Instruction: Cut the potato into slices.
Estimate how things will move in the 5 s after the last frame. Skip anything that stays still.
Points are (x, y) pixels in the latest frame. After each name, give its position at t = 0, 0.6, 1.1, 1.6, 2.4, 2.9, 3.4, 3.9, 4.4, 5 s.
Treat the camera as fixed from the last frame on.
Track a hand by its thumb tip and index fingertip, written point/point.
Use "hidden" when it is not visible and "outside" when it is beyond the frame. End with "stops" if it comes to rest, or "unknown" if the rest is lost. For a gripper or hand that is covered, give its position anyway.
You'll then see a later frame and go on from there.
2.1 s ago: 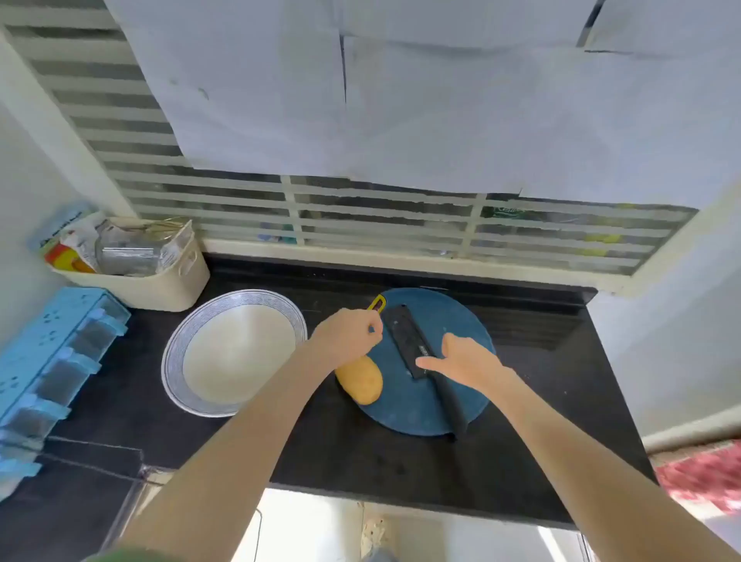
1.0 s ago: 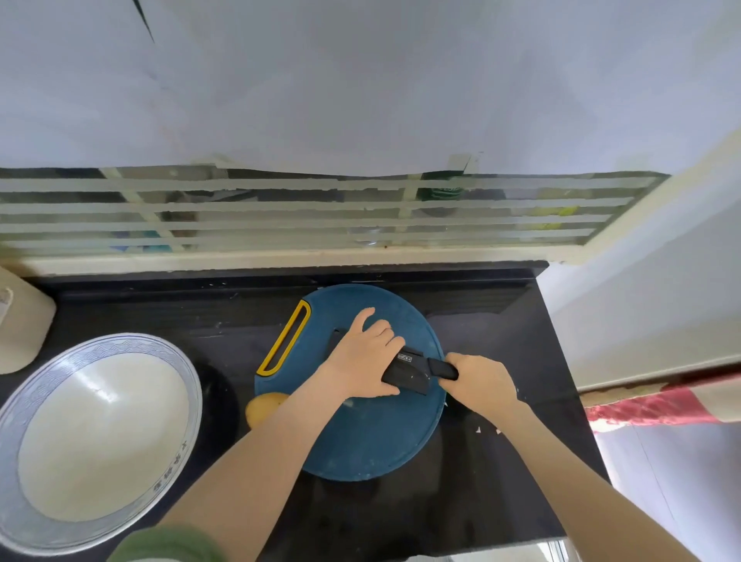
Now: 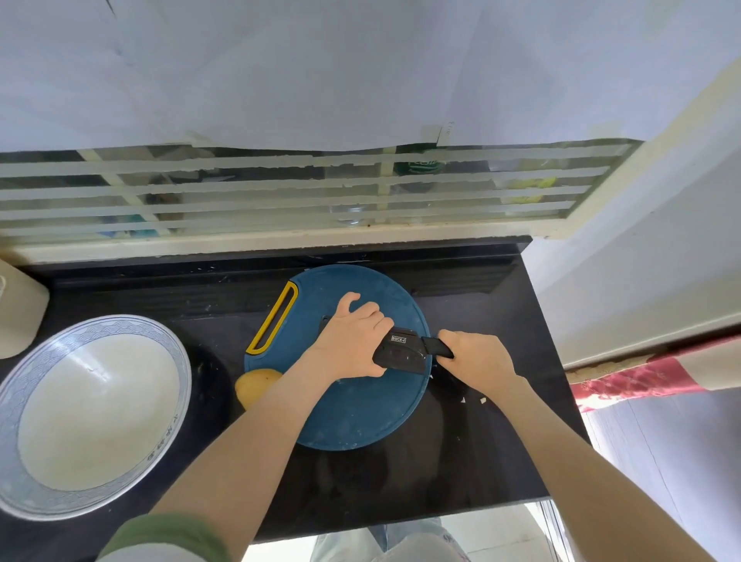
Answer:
black kitchen knife: (411, 349) (436, 349) (495, 332) (540, 327) (428, 313) (354, 336) (362, 344) (358, 339) (363, 337) (397, 325)
black perforated knife sheath: (381, 352) (372, 338) (404, 312) (476, 328) (466, 331) (466, 331) (485, 331) (491, 338) stops
potato: (259, 389) (259, 389) (259, 389) (259, 389) (259, 389) (259, 389) (259, 389) (259, 389) (269, 407) (338, 350)
left hand: (389, 358)/(390, 324) (361, 356)/(365, 320) (424, 336)/(382, 308) (495, 340)/(458, 308) (374, 309)/(376, 295) (320, 338)/(322, 333) (352, 339)/(353, 335) (321, 347)/(292, 326) (299, 387)/(252, 363) (347, 367)/(336, 322)
right hand: (434, 344)/(438, 339) (472, 347)/(480, 346) (534, 362)/(544, 374) (566, 362)/(565, 373) (457, 340)/(466, 350) (378, 363)/(396, 358) (438, 347)/(439, 324) (374, 369)/(392, 351) (388, 369)/(394, 364) (407, 357)/(417, 372)

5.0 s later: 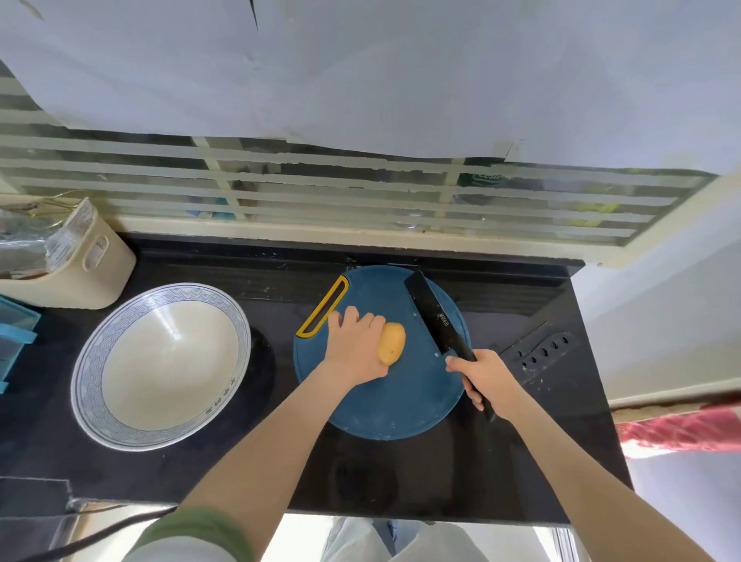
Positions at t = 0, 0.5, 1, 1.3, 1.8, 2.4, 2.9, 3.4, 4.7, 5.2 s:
black kitchen knife: (442, 328) (426, 323) (417, 320) (420, 321) (418, 321) (414, 324) (406, 325) (423, 324) (402, 327) (399, 330)
small potato end slice: hidden hidden hidden hidden hidden hidden hidden (420, 329) (431, 319) (431, 319)
left hand: (390, 361)/(383, 317) (396, 356)/(362, 319) (380, 322)/(365, 298) (405, 356)/(376, 316) (401, 350)/(377, 315) (400, 351)/(378, 317) (398, 349)/(375, 314) (393, 358)/(365, 321) (390, 359)/(360, 330) (389, 361)/(362, 329)
right hand: (448, 360)/(456, 376) (433, 352)/(441, 372) (426, 350)/(429, 364) (432, 349)/(439, 368) (427, 354)/(429, 370) (426, 363)/(427, 375) (419, 365)/(424, 376) (441, 362)/(444, 378) (412, 366)/(411, 380) (415, 372)/(414, 385)

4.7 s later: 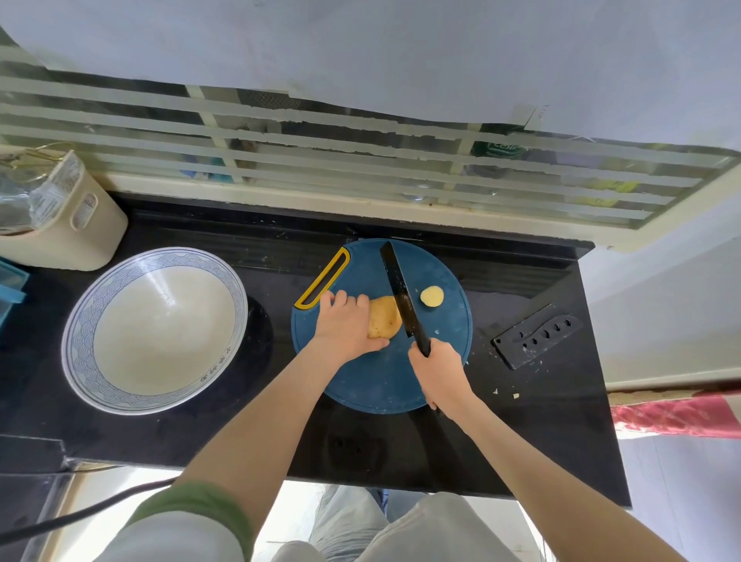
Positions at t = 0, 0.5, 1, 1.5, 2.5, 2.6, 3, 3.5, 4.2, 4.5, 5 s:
black kitchen knife: (404, 302) (401, 306) (393, 304) (409, 310) (394, 305) (394, 306) (390, 311) (416, 304) (389, 300) (391, 303) (389, 306)
round potato slice: hidden hidden (410, 314) (420, 310) (425, 307) (425, 307) (425, 307) hidden hidden hidden hidden
round potato slice: hidden hidden hidden hidden hidden hidden (395, 310) (430, 305) (425, 309) stops
right hand: (412, 343)/(411, 357) (414, 348)/(413, 361) (410, 347)/(412, 360) (426, 351)/(428, 365) (411, 349)/(413, 364) (409, 350)/(410, 363) (404, 354)/(408, 366) (423, 347)/(425, 359) (406, 341)/(407, 356) (406, 346)/(405, 359) (404, 350)/(405, 361)

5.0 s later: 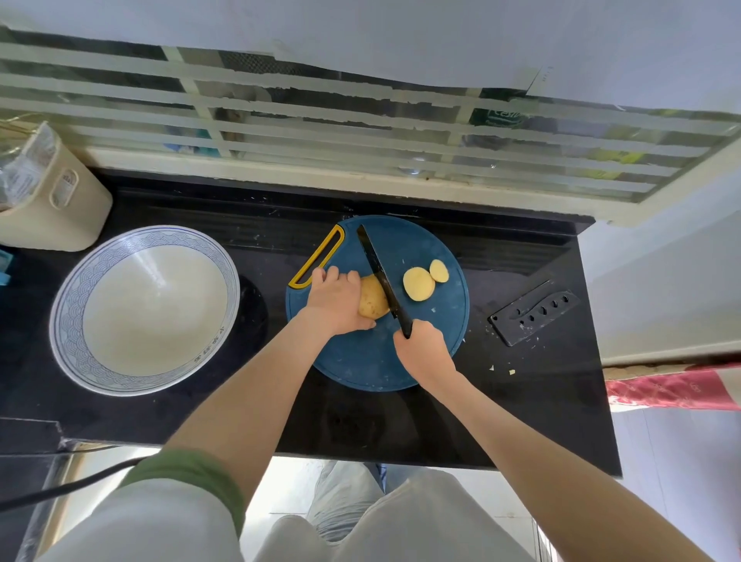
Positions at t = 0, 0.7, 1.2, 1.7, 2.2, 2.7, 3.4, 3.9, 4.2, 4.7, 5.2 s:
black kitchen knife: (384, 284) (382, 282) (381, 282) (382, 292) (417, 282) (411, 278) (383, 283) (383, 285) (384, 285) (382, 291) (434, 271)
round potato slice: hidden hidden hidden (385, 286) (428, 272) (417, 280) stops
left hand: (379, 320)/(351, 283) (379, 320)/(351, 285) (380, 321)/(349, 285) (378, 321)/(346, 288) (384, 326)/(351, 276) (377, 319)/(348, 285) (376, 315)/(346, 280) (375, 316)/(348, 281) (375, 316)/(349, 277) (371, 314)/(344, 276) (380, 319)/(352, 268)
right hand: (400, 328)/(401, 339) (398, 326)/(402, 335) (396, 324)/(399, 335) (399, 334)/(405, 343) (423, 326)/(433, 332) (424, 325)/(432, 333) (404, 328)/(405, 341) (400, 329)/(404, 339) (401, 329)/(405, 341) (402, 336)/(404, 347) (429, 311)/(443, 325)

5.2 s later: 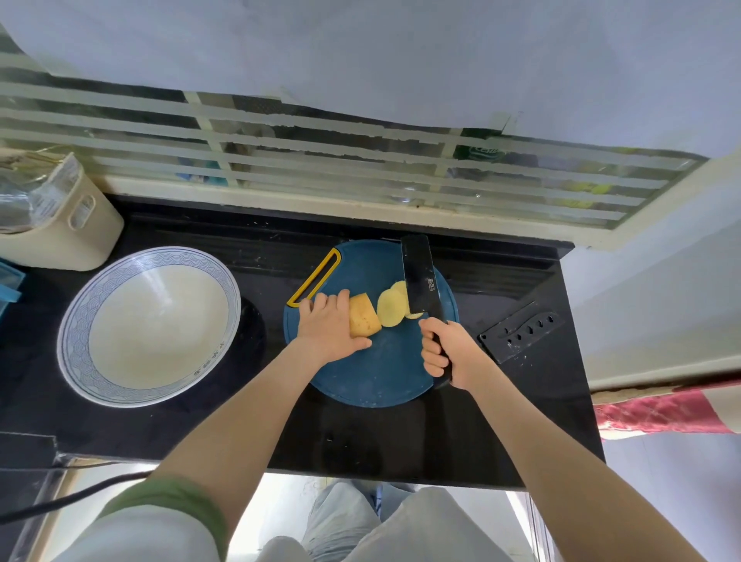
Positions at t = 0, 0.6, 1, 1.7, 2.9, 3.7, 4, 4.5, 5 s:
black kitchen knife: (424, 290) (442, 287) (453, 280) (389, 284) (370, 303) (367, 309) (372, 305) (434, 278) (450, 281)
potato: (360, 315) (338, 317) (338, 317) (359, 314) (357, 317) (353, 311) (350, 306) (362, 312) (362, 312)
round potato slice: (391, 307) (394, 310) (412, 291) (409, 296) (409, 296) (409, 296) (409, 296) (409, 296) hidden
round potato slice: hidden hidden hidden hidden hidden (375, 309) (382, 305) (385, 309) (411, 295)
left hand: (373, 335)/(347, 287) (403, 326)/(381, 286) (416, 303)/(396, 274) (379, 309)/(350, 291) (368, 326)/(341, 300) (365, 325)/(340, 296) (363, 322)/(340, 297) (395, 319)/(374, 281) (411, 310)/(396, 273)
right hand: (420, 327)/(433, 340) (443, 330)/(447, 339) (451, 322)/(454, 335) (402, 325)/(410, 338) (388, 345)/(392, 355) (382, 350)/(389, 358) (391, 347)/(395, 357) (435, 326)/(445, 334) (454, 329)/(459, 338)

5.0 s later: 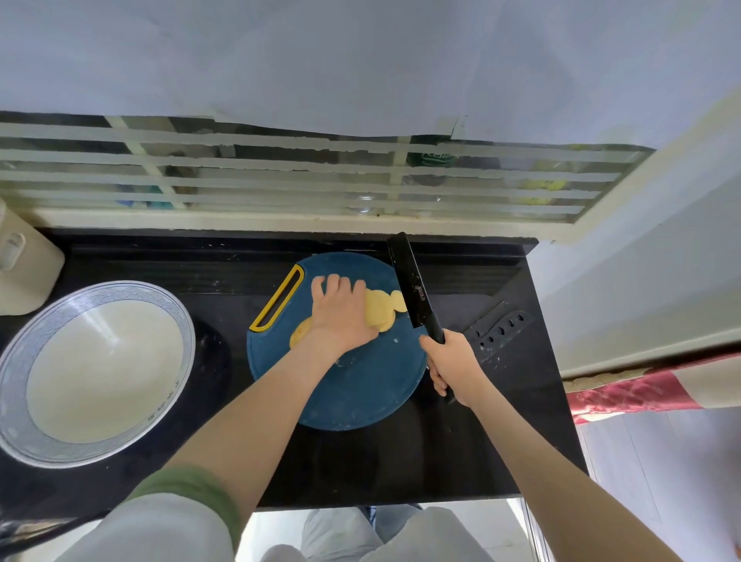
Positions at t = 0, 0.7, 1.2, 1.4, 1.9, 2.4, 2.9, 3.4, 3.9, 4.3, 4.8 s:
black kitchen knife: (415, 292) (363, 307) (332, 315) (332, 313) (332, 308) (335, 312) (335, 312) (331, 309) (336, 315) (344, 328) (387, 298)
potato: (302, 335) (315, 345) (292, 341) (294, 334) (297, 328) (300, 331) (299, 326) (302, 326) (302, 328) (300, 324) (302, 344)
round potato slice: hidden hidden hidden hidden hidden hidden hidden (339, 313) (339, 313) (350, 323) (357, 320)
left hand: (378, 324)/(360, 287) (345, 350)/(306, 310) (330, 338)/(302, 307) (328, 335)/(313, 296) (332, 330)/(309, 303) (334, 331)/(310, 303) (332, 331)/(308, 298) (331, 330)/(308, 302) (332, 332)/(309, 301) (326, 327)/(305, 309) (334, 349)/(303, 315)
right hand: (423, 341)/(428, 350) (385, 351)/(392, 363) (359, 355)/(364, 371) (359, 353)/(363, 367) (353, 354)/(357, 365) (355, 356)/(360, 363) (353, 357)/(359, 364) (353, 353)/(359, 362) (356, 357)/(362, 365) (369, 370)/(372, 380) (390, 339)/(397, 347)

